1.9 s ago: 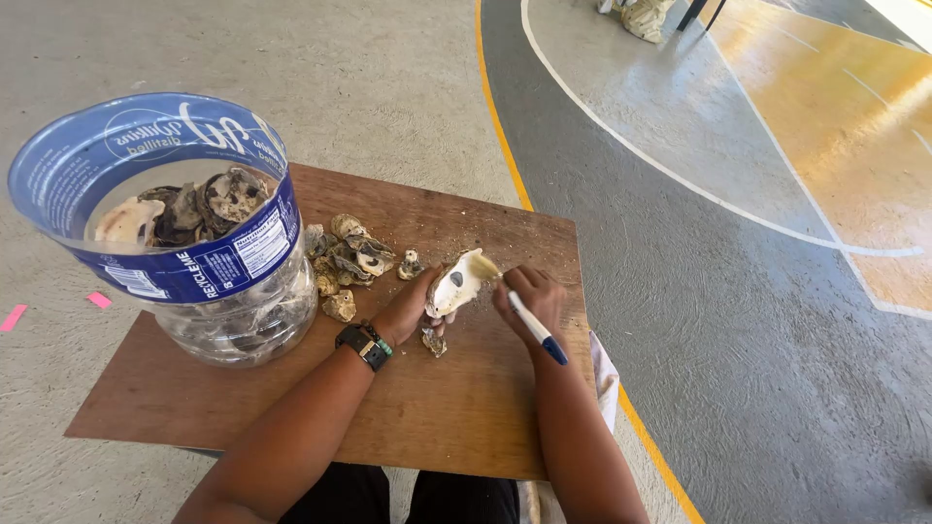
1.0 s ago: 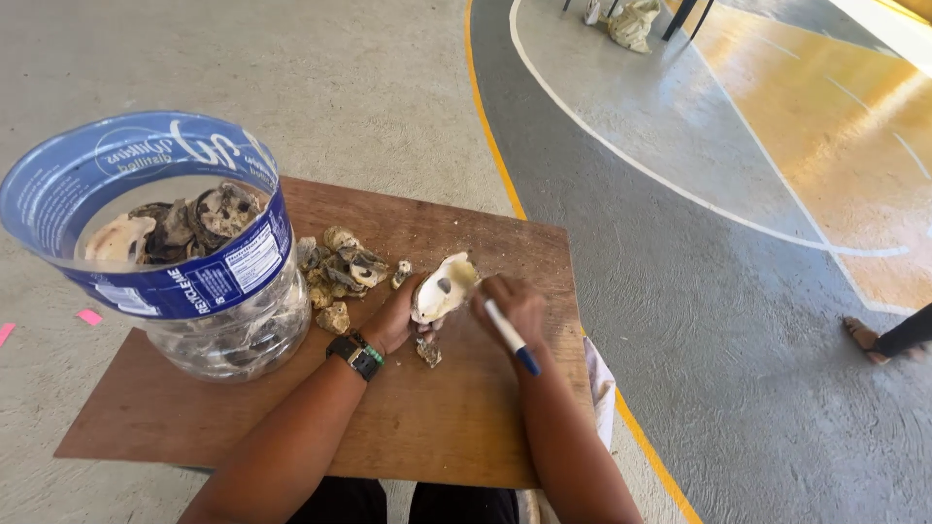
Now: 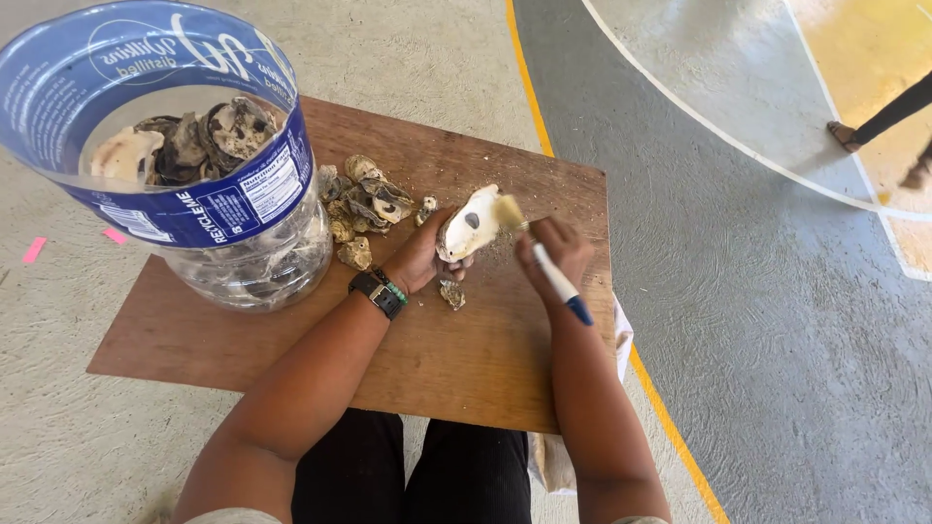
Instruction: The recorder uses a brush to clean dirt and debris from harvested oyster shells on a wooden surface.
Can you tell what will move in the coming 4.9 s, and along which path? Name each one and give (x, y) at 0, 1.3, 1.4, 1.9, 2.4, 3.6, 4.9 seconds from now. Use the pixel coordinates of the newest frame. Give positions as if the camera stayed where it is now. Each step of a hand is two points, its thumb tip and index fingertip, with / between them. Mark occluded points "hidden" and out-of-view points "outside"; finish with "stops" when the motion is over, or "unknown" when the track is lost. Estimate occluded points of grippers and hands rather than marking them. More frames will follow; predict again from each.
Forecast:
paintbrush with white and blue handle: (545, 262) (547, 272) (518, 284) (520, 284) (528, 276) (509, 283) (547, 270)
left hand: (450, 204)/(478, 236) (460, 215)/(464, 216) (441, 207)/(455, 219) (445, 214)/(452, 219) (449, 213)/(456, 218) (434, 206)/(445, 215) (439, 206)/(452, 211)
right hand: (522, 225)/(526, 234) (521, 233)/(519, 242) (492, 251)/(495, 255) (491, 248)/(496, 253) (503, 240)/(505, 247) (479, 254)/(488, 259) (521, 236)/(522, 245)

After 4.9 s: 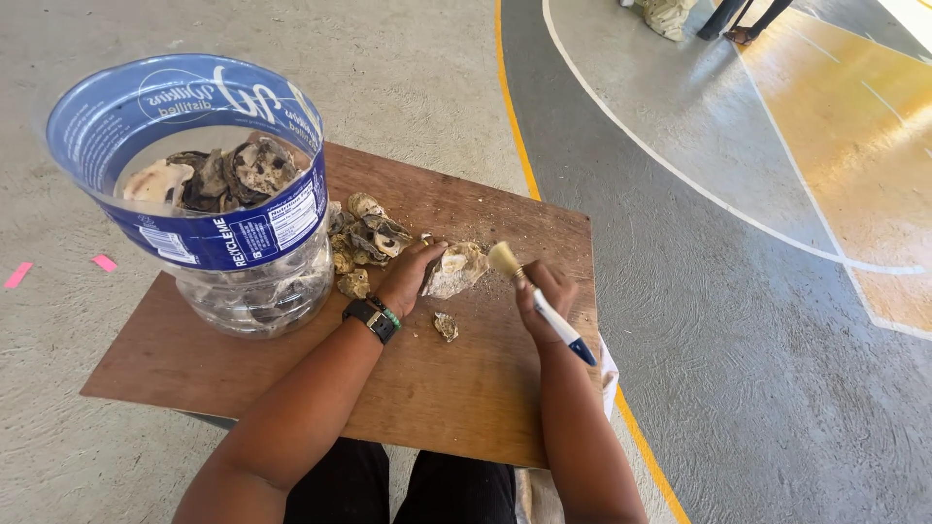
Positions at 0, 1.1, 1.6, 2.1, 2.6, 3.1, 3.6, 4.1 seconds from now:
large white oyster shell: (457, 269) (462, 269) (466, 268) (470, 270) (474, 274) (479, 281) (470, 276) (469, 275)
left hand: (441, 242)/(453, 246) (443, 247)/(458, 249) (460, 261)/(464, 244) (455, 276)/(466, 244) (461, 280)/(471, 243) (461, 289)/(480, 245) (463, 284)/(477, 233) (458, 281)/(473, 231)

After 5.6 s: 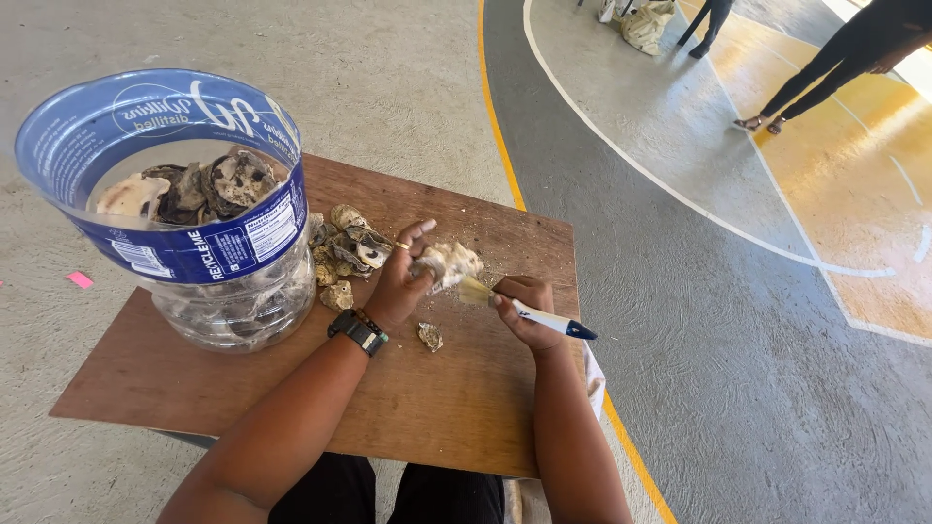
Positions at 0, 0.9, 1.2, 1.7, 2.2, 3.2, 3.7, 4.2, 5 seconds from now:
large white oyster shell: (450, 265) (453, 279) (449, 278) (446, 267) (443, 278) (439, 276) (440, 280) (436, 272) (432, 275)
paintbrush with white and blue handle: (526, 310) (507, 319) (535, 307) (537, 301) (533, 297) (544, 286) (642, 302) (514, 289) (501, 301)
left hand: (435, 276)/(433, 225) (434, 265)/(448, 252) (434, 264)/(449, 252) (426, 257)/(444, 245) (432, 255)/(445, 257) (426, 255)/(442, 253) (427, 257)/(443, 256) (429, 253)/(431, 249) (428, 253)/(431, 253)
right hand: (494, 291)/(498, 302) (482, 291)/(487, 298) (510, 279)/(509, 287) (515, 269)/(516, 281) (513, 268)/(512, 278) (522, 269)/(519, 282) (676, 295)/(631, 321) (490, 265)/(490, 275) (486, 269)/(487, 282)

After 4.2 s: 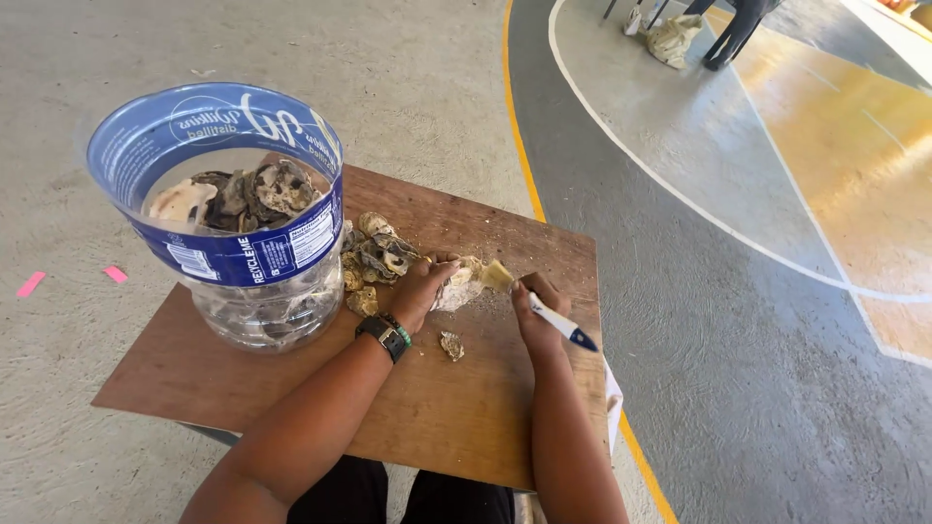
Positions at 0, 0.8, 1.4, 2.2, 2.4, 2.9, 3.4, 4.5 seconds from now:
large white oyster shell: (462, 284) (457, 287) (456, 276) (462, 269) (464, 265) (481, 277) (478, 274) (497, 293)
paintbrush with white and blue handle: (539, 306) (525, 316) (513, 325) (532, 315) (531, 324) (532, 321) (528, 323) (566, 309)
left hand: (456, 265)/(458, 262) (456, 265)/(458, 265) (451, 260)/(450, 254) (449, 260)/(450, 243) (460, 284)/(446, 232) (465, 282)/(456, 231) (458, 282)/(465, 232) (482, 296)/(479, 249)
right hand: (516, 281)/(516, 290) (512, 285)/(512, 297) (491, 295)/(494, 305) (514, 284)/(518, 299) (513, 292)/(515, 305) (512, 286)/(516, 298) (508, 291)/(510, 300) (573, 285)/(539, 280)

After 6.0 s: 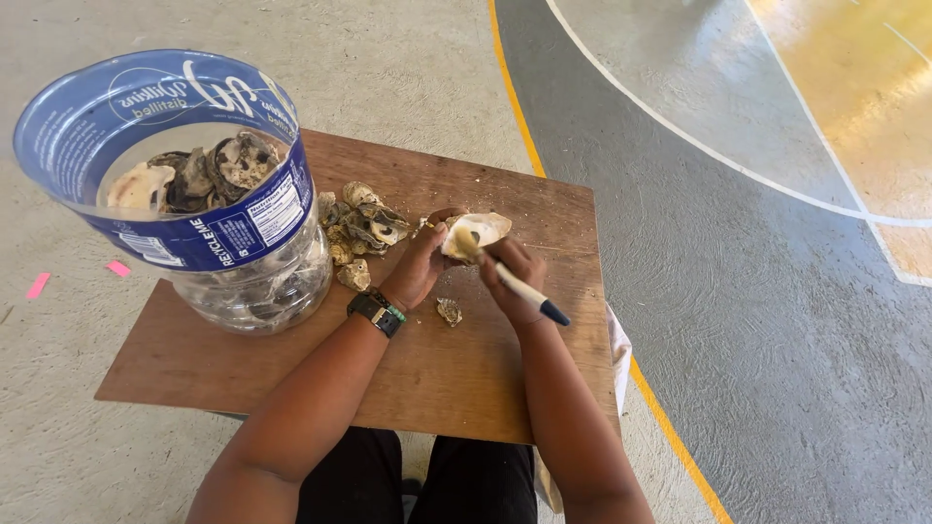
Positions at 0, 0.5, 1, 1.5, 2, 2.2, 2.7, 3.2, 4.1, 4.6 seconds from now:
paintbrush with white and blue handle: (511, 279) (510, 283) (522, 280) (531, 276) (527, 279) (513, 285) (510, 284) (514, 280) (522, 271) (521, 282)
right hand: (480, 251)/(486, 260) (479, 254)/(479, 257) (501, 241)/(506, 254) (514, 239)/(519, 240) (510, 241)/(512, 244) (488, 253)/(490, 261) (482, 252)/(485, 267) (495, 247)/(496, 259) (507, 237)/(511, 247) (503, 243)/(509, 255)

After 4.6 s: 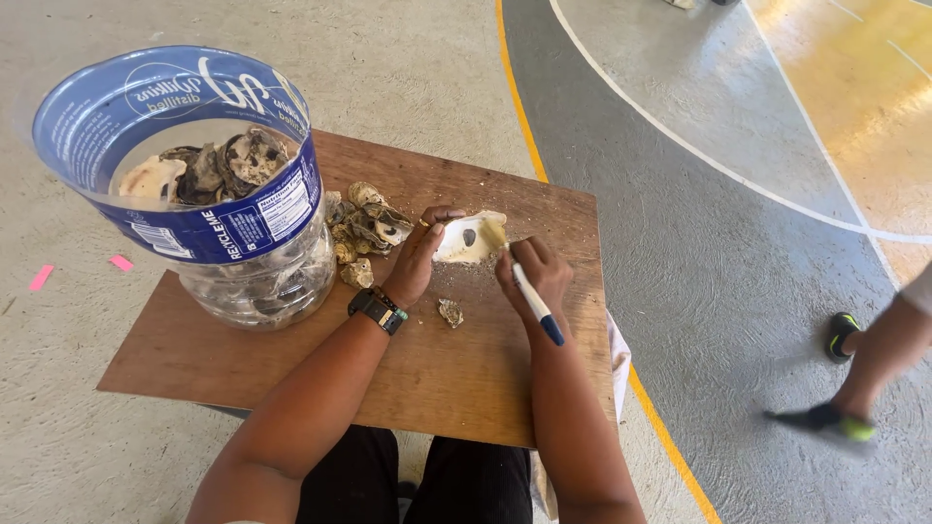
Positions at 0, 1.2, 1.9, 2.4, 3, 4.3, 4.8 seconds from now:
large white oyster shell: (469, 237) (472, 242) (485, 237) (495, 242) (463, 236) (470, 233) (478, 247)
paintbrush with white and blue handle: (524, 285) (492, 298) (560, 255) (554, 251) (534, 273) (537, 274) (554, 267)
left hand: (440, 224)/(460, 216) (440, 229)/(462, 223) (457, 245)/(467, 214) (481, 267)/(476, 239) (459, 239)/(451, 240) (460, 252)/(454, 240) (467, 257)/(453, 249)
right hand: (507, 246)/(512, 258) (462, 269)/(475, 276) (543, 230)/(529, 228) (546, 225)/(521, 238) (520, 239)/(520, 244) (503, 250)/(510, 258) (528, 241)/(523, 252)

